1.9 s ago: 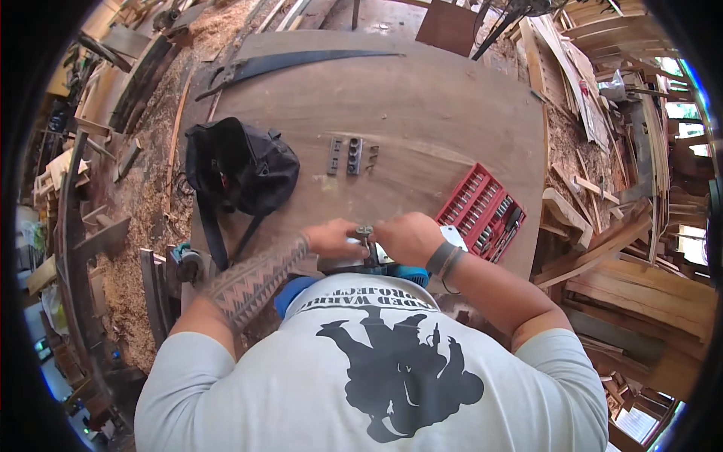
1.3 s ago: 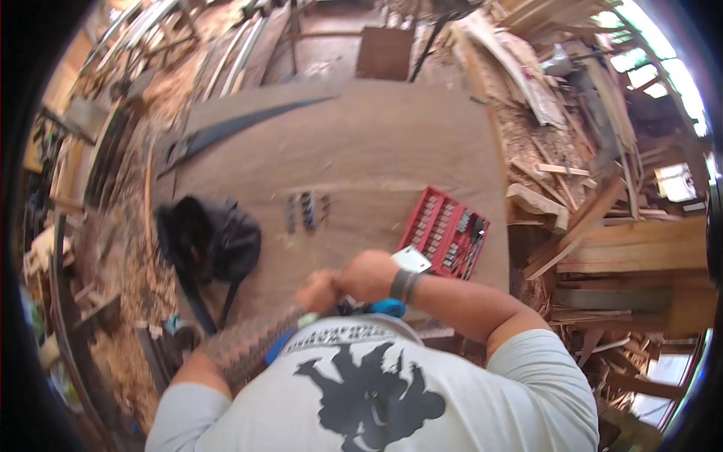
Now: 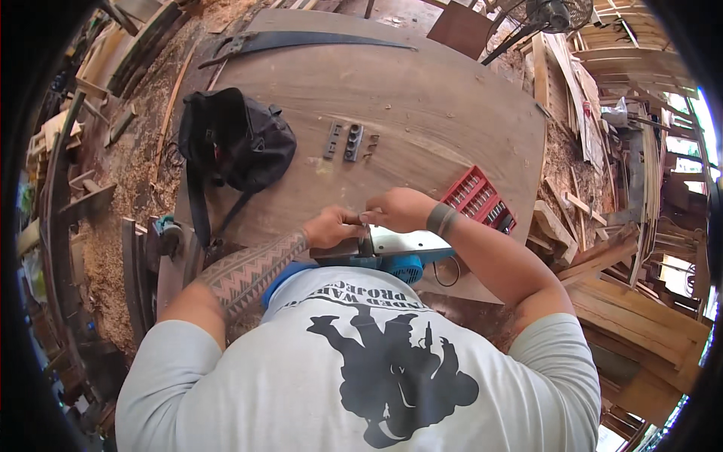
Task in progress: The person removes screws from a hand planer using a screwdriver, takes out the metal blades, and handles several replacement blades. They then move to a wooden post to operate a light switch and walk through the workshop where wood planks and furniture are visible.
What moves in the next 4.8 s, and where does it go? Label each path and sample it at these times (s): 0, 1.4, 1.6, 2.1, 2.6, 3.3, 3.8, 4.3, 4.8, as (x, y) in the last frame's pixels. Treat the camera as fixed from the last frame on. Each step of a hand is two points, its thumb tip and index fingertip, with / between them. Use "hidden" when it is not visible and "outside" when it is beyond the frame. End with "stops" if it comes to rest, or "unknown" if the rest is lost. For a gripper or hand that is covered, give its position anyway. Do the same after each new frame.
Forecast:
ratchet wrench with red and black handle: (378, 217) (398, 234) (406, 231) (375, 216) (369, 210) (373, 226) (384, 216) (371, 217) (381, 213)
right hand: (364, 224)/(378, 218) (362, 223)/(381, 213) (362, 224)/(382, 214) (372, 230)/(363, 214) (362, 227)/(372, 212) (366, 222)/(374, 207) (373, 226)/(380, 210) (367, 225)/(375, 213) (376, 228)/(375, 212)

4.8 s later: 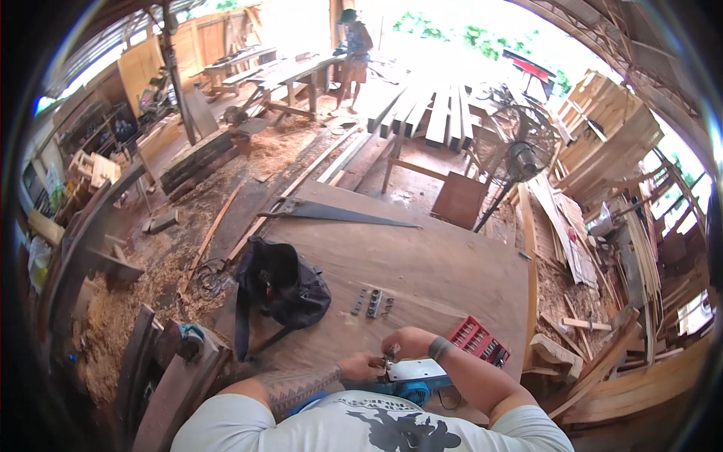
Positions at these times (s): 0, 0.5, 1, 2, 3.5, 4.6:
ratchet wrench with red and black handle: (392, 353) (379, 362) (377, 363) (376, 361) (403, 366) (390, 349)
left hand: (387, 374)/(385, 371) (375, 371)/(374, 368) (372, 369)/(373, 367) (375, 369)/(375, 367) (384, 368)/(382, 367) (375, 382)/(379, 359)
right hand: (388, 363)/(387, 353) (381, 362)/(379, 352) (374, 362)/(380, 353) (372, 362)/(376, 351) (385, 361)/(395, 353) (384, 352)/(392, 350)

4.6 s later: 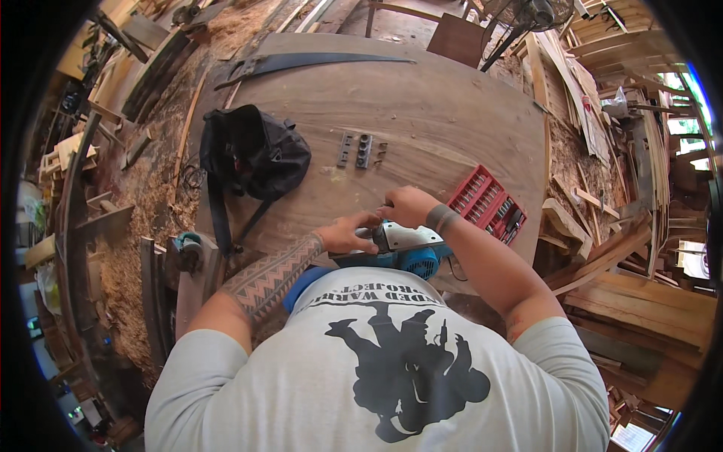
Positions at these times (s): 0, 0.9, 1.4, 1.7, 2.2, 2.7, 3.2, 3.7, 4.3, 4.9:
blue electric hand planer: (400, 245) (398, 247) (413, 246) (413, 242) (414, 242) (416, 241) (415, 237) (417, 243) stops
ratchet wrench with red and black handle: (389, 208) (378, 241) hidden hidden hidden hidden hidden hidden hidden (397, 209)
left hand: (374, 250)/(378, 220) (376, 232)/(377, 229) (382, 249)/(379, 234) (374, 261)/(372, 236) (372, 263)/(366, 235) (374, 262)/(370, 236) (373, 255)/(371, 228) (386, 220)/(390, 214) (388, 236)/(392, 214) (391, 231)/(394, 216)
right hand: (381, 213)/(392, 209) (374, 223)/(382, 221) (363, 220)/(378, 222) (361, 217)/(376, 222) (362, 217)/(378, 221) (362, 220)/(377, 222) (357, 218)/(371, 220) (371, 214)/(379, 213) (389, 205)/(395, 211) (394, 216)/(394, 206)

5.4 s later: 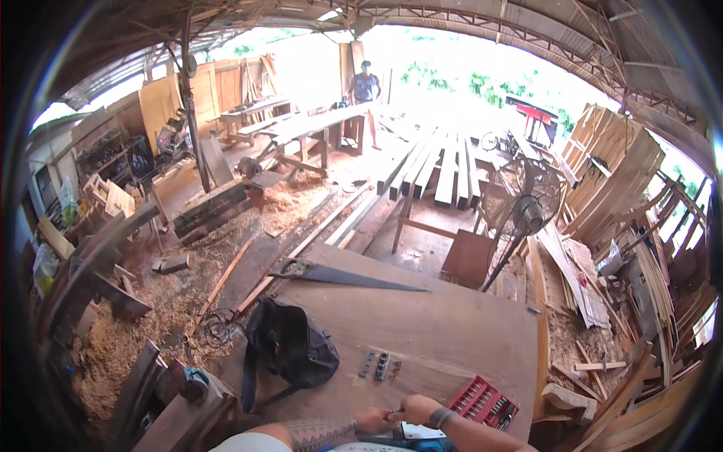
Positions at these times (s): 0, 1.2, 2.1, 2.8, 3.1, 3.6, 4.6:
ratchet wrench with red and black handle: hidden hidden hidden (401, 416) (394, 424) (402, 420) (388, 427)

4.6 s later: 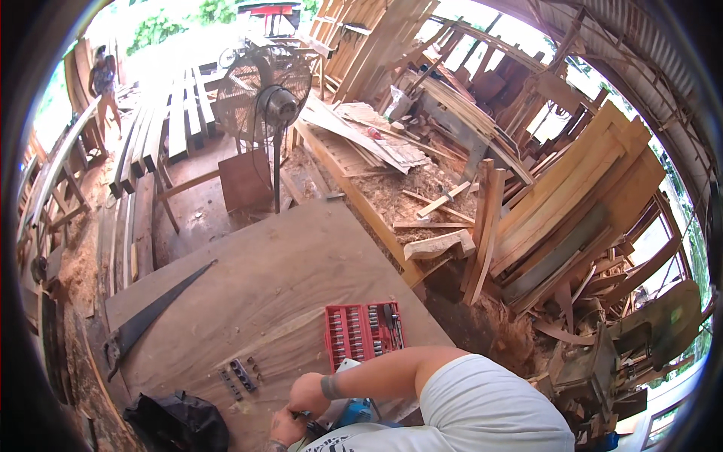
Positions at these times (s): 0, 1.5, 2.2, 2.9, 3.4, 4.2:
blue electric hand planer: (342, 405) (327, 414) (330, 419) (319, 421) (308, 423) (315, 417)
ratchet wrench with red and black handle: (307, 420) (295, 413) (303, 399) (355, 387) (341, 392) (301, 380)
left hand: (306, 414)/(301, 411) (300, 423)/(295, 411) (329, 439)/(304, 412) (297, 437)/(295, 403) outside (304, 443)/(293, 414)
right hand: (314, 414)/(304, 408) (302, 408)/(299, 409) (305, 410)/(302, 401) (329, 375)/(337, 390) (316, 376)/(319, 395) (292, 387)/(301, 381)

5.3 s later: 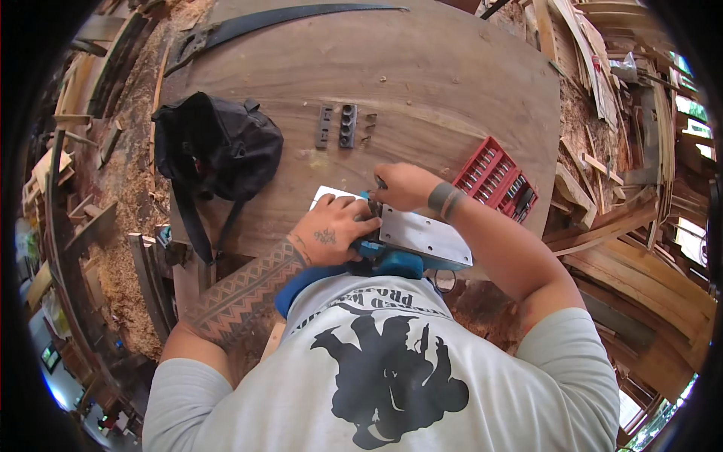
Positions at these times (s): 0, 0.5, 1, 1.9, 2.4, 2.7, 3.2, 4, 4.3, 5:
ratchet wrench with red and black handle: (382, 185) (383, 193) (375, 191) (383, 191) (382, 194) (426, 224) (374, 195) (381, 192) (375, 192) (388, 175)
left hand: (353, 258)/(380, 225) (366, 263)/(384, 227) (370, 207)/(374, 196) (381, 223)/(377, 200) (379, 225)/(372, 197) (393, 226)/(384, 196) (377, 221)/(368, 199) (376, 231)/(369, 202) (376, 231)/(367, 199) (366, 208)/(360, 181)
right hand: (372, 195)/(385, 185) (378, 198)/(390, 192) (377, 195)/(382, 193) (379, 196)/(387, 192) (374, 200)/(387, 201) (386, 195)/(398, 202) (370, 200)/(380, 195) (375, 198)/(387, 195) (372, 201)/(381, 192) (362, 201)/(359, 193)

